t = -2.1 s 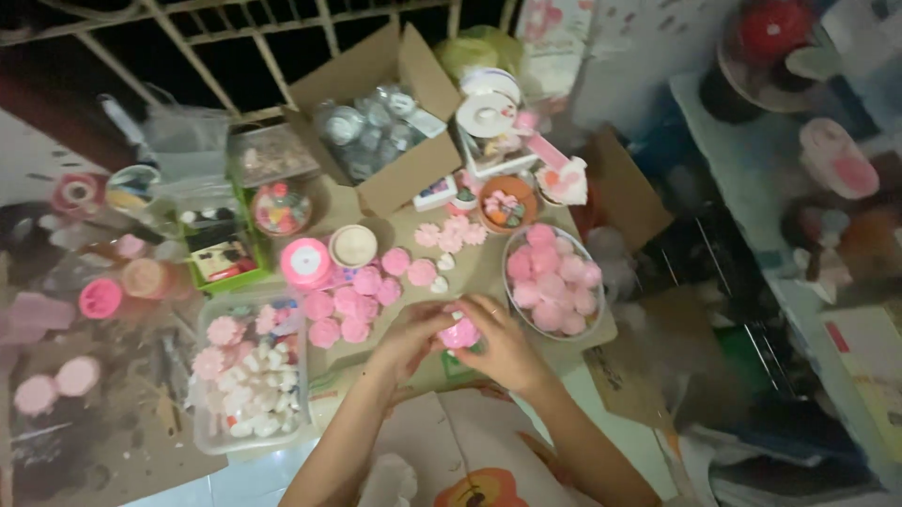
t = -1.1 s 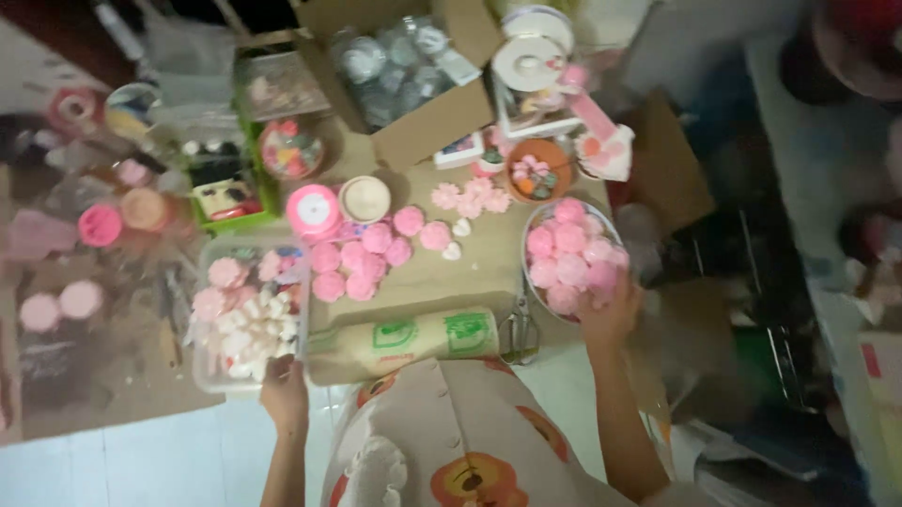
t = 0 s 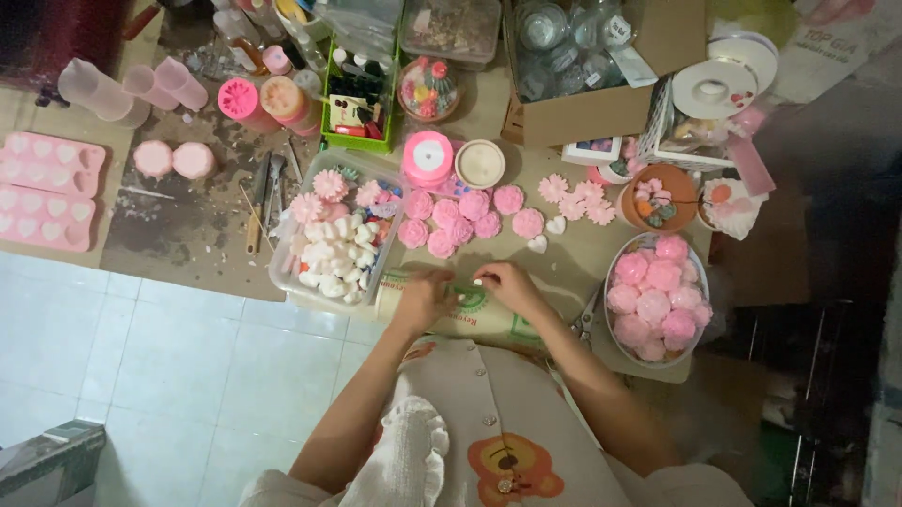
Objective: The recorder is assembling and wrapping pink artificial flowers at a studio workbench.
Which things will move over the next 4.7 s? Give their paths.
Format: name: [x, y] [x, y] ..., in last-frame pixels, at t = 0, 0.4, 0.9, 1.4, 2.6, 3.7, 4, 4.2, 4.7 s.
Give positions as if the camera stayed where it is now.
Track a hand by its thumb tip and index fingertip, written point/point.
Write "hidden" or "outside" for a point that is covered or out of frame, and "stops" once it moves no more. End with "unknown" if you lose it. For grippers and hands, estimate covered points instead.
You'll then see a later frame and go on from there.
roll of plastic wrap: [459, 307] [465, 315] [464, 313] [462, 317] [482, 300] [478, 293] stops
white wax heart: [537, 244] [537, 244] [537, 244] [537, 244] [537, 244] [527, 241] [486, 254] stops
left hand: [456, 299]/[449, 275] [474, 281]/[472, 278] [476, 281]/[475, 282] [467, 283]/[471, 285] [474, 280]/[478, 280] [487, 263]/[483, 261] [483, 249]/[488, 244] [482, 246]/[485, 240] [480, 238]/[482, 235]
right hand: [482, 282]/[476, 279] [497, 293]/[493, 275] [512, 296]/[507, 290] [521, 302]/[519, 297] [572, 270]/[569, 259] [534, 240]/[529, 231] [500, 252]/[488, 241] stops

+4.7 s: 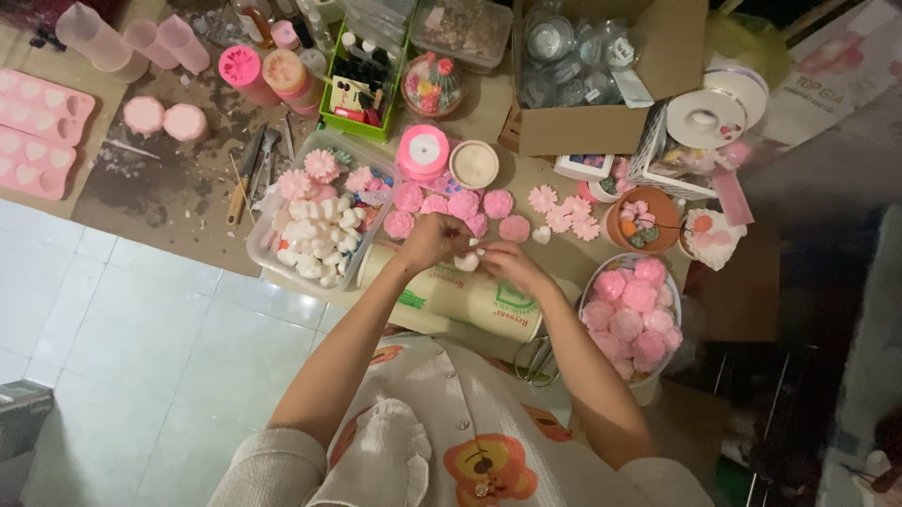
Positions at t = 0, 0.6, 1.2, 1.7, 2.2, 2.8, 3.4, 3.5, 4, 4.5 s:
white wax heart: [467, 262] [465, 266] [472, 267] [474, 275] [472, 278] [476, 275] [475, 273] [475, 269] [477, 271] [489, 239]
metal scissors: [537, 356] [537, 356] [537, 356] [537, 356] [564, 343] [522, 356] [511, 341] [524, 340] [508, 318] [507, 325]
left hand: [468, 242]/[470, 240] [465, 238]/[466, 234] [463, 276]/[475, 256] [467, 285]/[476, 268] [463, 283]/[478, 270] [471, 280]/[478, 274] [472, 279]/[480, 269] [470, 277]/[479, 269] [471, 271]/[483, 268] [481, 241]/[489, 231]
right hand: [483, 257]/[471, 251] [466, 276]/[464, 259] [475, 276]/[476, 261] [487, 285]/[489, 278] [531, 355]/[556, 350] [522, 385]/[481, 388] [502, 345]/[481, 364] [502, 364]/[519, 351] [502, 343]/[521, 311] [497, 343]/[516, 329]

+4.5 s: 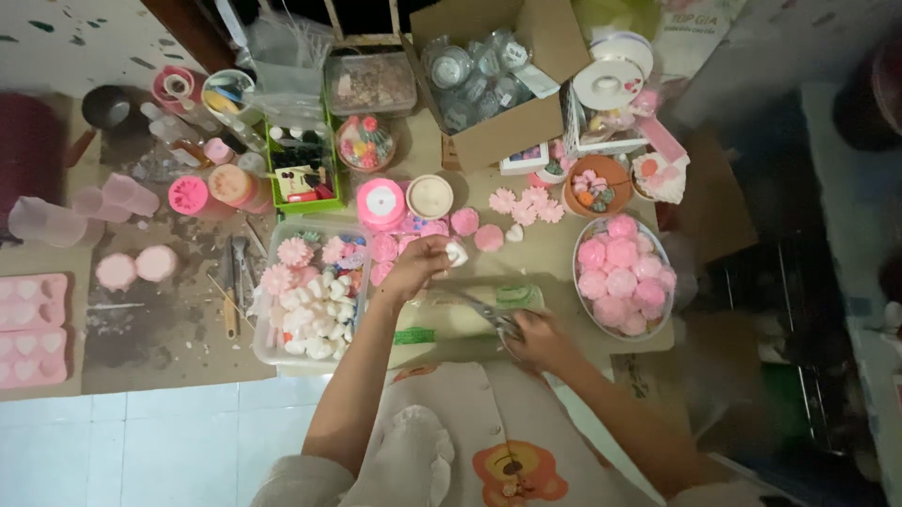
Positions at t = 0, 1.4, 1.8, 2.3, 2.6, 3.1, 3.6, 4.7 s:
white wax heart: [457, 253] [535, 291] [539, 292] [525, 285] [533, 293] [538, 300] [538, 307] [542, 289]
metal scissors: [498, 321] [558, 343] stops
left hand: [451, 258]/[455, 246] [527, 304]/[528, 281] [533, 302]/[551, 267] [523, 300]/[523, 249] [527, 306]/[520, 235] [532, 311]/[532, 253] [527, 313]/[523, 260] [538, 308]/[552, 249]
right hand: [504, 343]/[516, 324] [564, 281]/[556, 287] [535, 300]/[522, 279] [559, 295]/[550, 283] [569, 321]/[573, 286] [565, 301]/[572, 297] [577, 329]/[593, 303] [552, 267]/[545, 257]

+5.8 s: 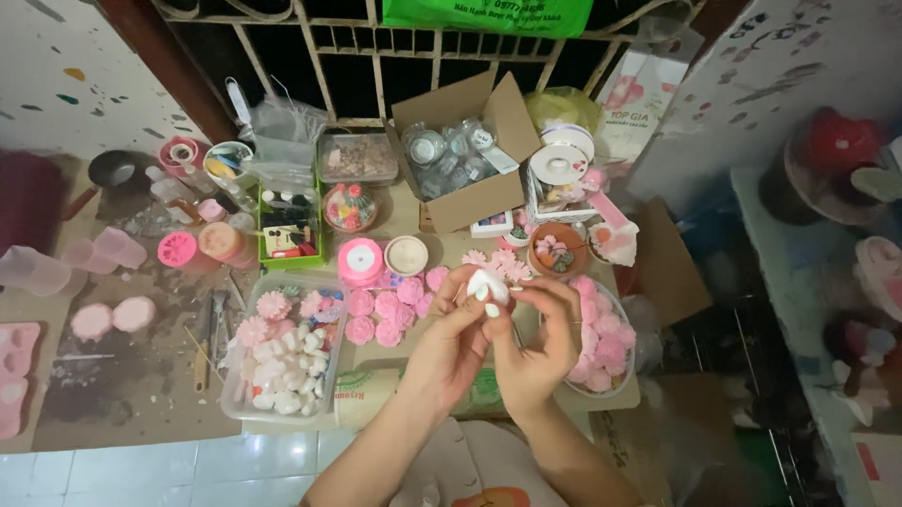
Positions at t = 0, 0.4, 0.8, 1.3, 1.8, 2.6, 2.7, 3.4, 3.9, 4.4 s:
roll of plastic wrap: [424, 394] [424, 394] [424, 394] [424, 394] [424, 394] [424, 394] [424, 394] [424, 394] [427, 381] [423, 363]
white wax heart: [488, 287] [490, 293] [473, 289] [486, 287] [482, 279] [441, 312] [439, 320] [237, 366] hidden hidden
left hand: [477, 294]/[478, 271] [476, 299]/[481, 282] [458, 290]/[464, 276] [472, 292]/[476, 276] [483, 292]/[476, 266] [447, 321]/[444, 289] [446, 328]/[446, 297] [249, 381]/[234, 382] [384, 365]/[380, 356] [441, 389]/[441, 341]
right hand: [493, 307]/[518, 292] [527, 299]/[535, 298] [551, 280]/[543, 272] [502, 301]/[502, 277] [497, 287]/[496, 282] [464, 302]/[446, 286] [451, 303]/[430, 295] [529, 347]/[532, 349] [512, 376]/[508, 378] [487, 360]/[481, 339]

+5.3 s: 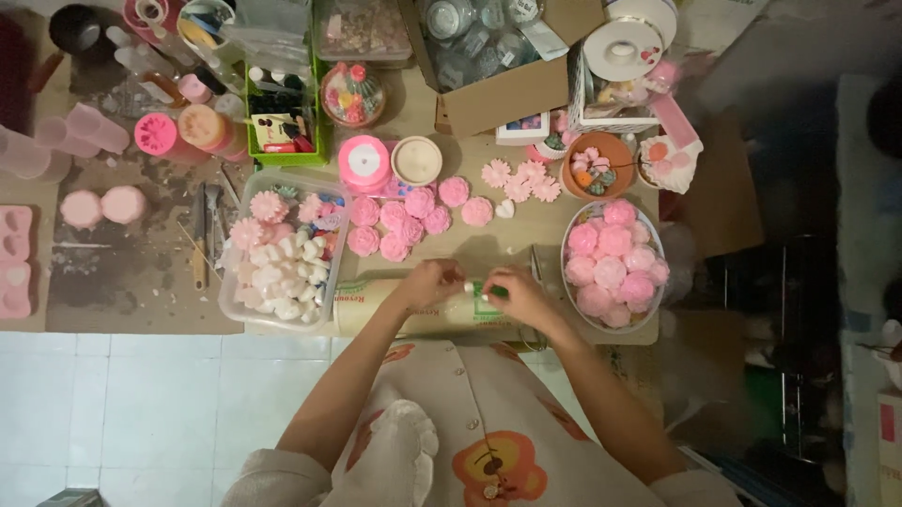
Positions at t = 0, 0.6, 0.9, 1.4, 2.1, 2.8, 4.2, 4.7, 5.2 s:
roll of plastic wrap: [427, 306] [428, 317] [427, 309] [427, 308] [425, 301] [423, 298] [426, 277] [437, 275] [436, 281]
left hand: [462, 286]/[460, 278] [462, 331]/[467, 319] [455, 316]/[457, 307] [455, 309]/[457, 299] [475, 291]/[477, 275] [478, 276]/[481, 268] [467, 244]/[504, 242] [480, 259]/[512, 253] [482, 266]/[512, 263]
right hand: [488, 297]/[485, 290] [506, 319]/[502, 304] [494, 315]/[493, 303] [488, 305]/[482, 299] [504, 265]/[498, 261] [504, 268]/[499, 263] [536, 203]/[535, 193] [517, 162]/[538, 169] [516, 174]/[528, 158]

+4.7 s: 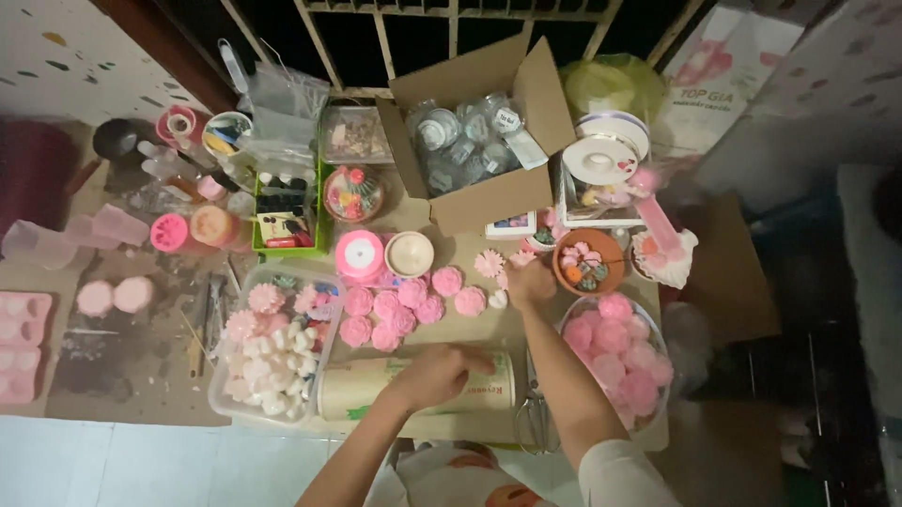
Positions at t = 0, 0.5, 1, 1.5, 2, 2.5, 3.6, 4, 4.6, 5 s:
pale pink daisy-shaped wax flower: [521, 259] [508, 270] [489, 312] [470, 350] [469, 358] stops
left hand: [454, 375]/[487, 369] [455, 382]/[486, 380] [465, 376]/[491, 361] [450, 366]/[484, 358] [443, 351]/[476, 340] [449, 337]/[467, 325] [460, 349]/[464, 350] [460, 358]/[464, 359] [456, 366]/[463, 351] [456, 366]/[467, 334]
right hand: [505, 263]/[527, 270] [504, 276]/[514, 261] [493, 324]/[491, 303] [491, 338]/[464, 340] [473, 374]/[483, 335] [472, 371]/[474, 346] [473, 372]/[471, 355] [471, 374]/[472, 355] [469, 368]/[468, 351] [480, 368]/[468, 356]

